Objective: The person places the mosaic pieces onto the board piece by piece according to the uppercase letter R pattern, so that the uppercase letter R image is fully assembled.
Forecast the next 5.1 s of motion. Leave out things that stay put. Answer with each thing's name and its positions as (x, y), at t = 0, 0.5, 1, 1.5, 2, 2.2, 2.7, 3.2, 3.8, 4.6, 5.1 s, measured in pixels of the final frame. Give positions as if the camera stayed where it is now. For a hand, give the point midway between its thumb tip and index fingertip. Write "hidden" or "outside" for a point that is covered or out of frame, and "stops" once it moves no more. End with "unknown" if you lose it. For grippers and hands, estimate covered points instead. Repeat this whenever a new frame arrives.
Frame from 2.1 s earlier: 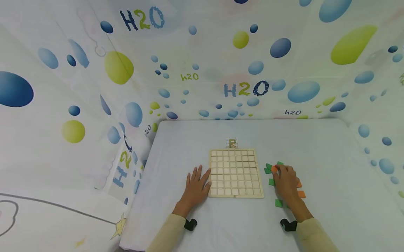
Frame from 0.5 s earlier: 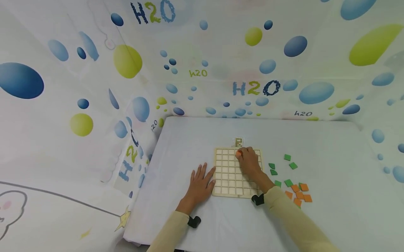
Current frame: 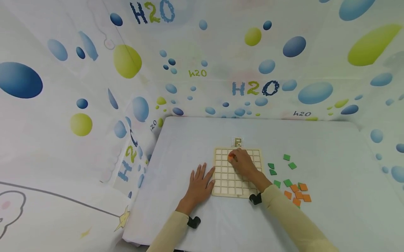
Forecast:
green square tile: (287, 157) (287, 157) (287, 157) (287, 157) (287, 157) (287, 156) (283, 156) (282, 155) (279, 153) (267, 149) (244, 153)
right hand: (224, 157) (225, 159) (225, 159) (254, 150) (281, 153) (279, 155) (278, 155) (277, 154) (274, 152) (261, 148) (239, 152)

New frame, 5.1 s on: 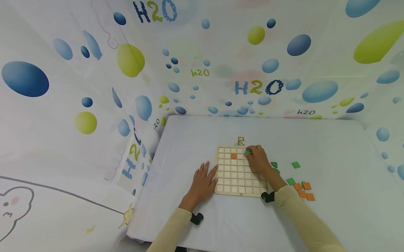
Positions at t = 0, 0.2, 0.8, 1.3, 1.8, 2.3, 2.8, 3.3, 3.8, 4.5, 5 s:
green square tile: (296, 165) (296, 165) (296, 165) (296, 165) (296, 165) (296, 165) (293, 164) (288, 160) (278, 156) (251, 155) (248, 156)
right hand: (241, 151) (236, 153) (234, 157) (234, 159) (271, 156) (291, 165) (287, 164) (282, 160) (272, 155) (245, 154) (241, 157)

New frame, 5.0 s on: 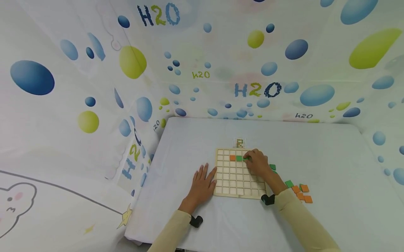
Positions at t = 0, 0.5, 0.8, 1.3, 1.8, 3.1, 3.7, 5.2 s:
green quarter-circle tile: (273, 167) (273, 167) (273, 167) (273, 167) (274, 166) (273, 161) (261, 156) (252, 159)
right hand: (240, 160) (239, 160) (241, 161) (266, 164) (267, 165) (268, 161) (256, 156) (271, 173)

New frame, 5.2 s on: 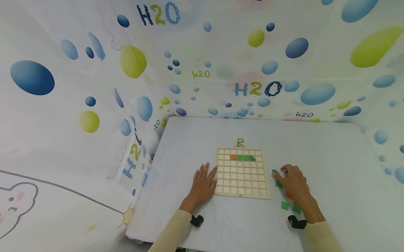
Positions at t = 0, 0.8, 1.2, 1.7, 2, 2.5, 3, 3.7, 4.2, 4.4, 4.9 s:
green square tile: (279, 184) (282, 180) (284, 168) (277, 153) (272, 152) (258, 151) (233, 164) stops
right hand: (272, 172) (277, 180) (278, 167) (272, 152) (267, 151) (253, 150) (228, 165) stops

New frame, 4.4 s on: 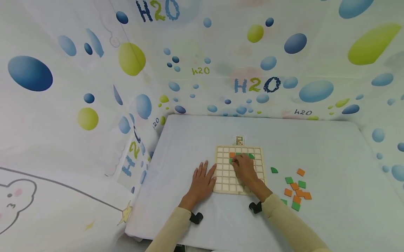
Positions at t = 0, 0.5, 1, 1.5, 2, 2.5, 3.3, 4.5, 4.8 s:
orange square tile: (300, 172) (300, 172) (300, 172) (300, 172) (300, 172) (299, 171) (296, 168) (270, 159) (264, 158)
right hand: (227, 163) (226, 162) (226, 165) (227, 166) (229, 166) (280, 161) (292, 169) (265, 158) (259, 158)

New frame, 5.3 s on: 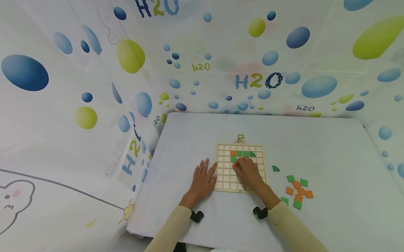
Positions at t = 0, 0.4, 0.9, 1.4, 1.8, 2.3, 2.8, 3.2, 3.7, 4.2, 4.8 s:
green square tile: (291, 178) (291, 178) (291, 178) (291, 178) (291, 178) (291, 175) (289, 168) (287, 162) (285, 159) (277, 155) (240, 168)
right hand: (230, 167) (228, 167) (228, 166) (237, 170) (279, 174) (288, 176) (285, 168) (282, 161) (279, 158) (270, 154) (234, 167)

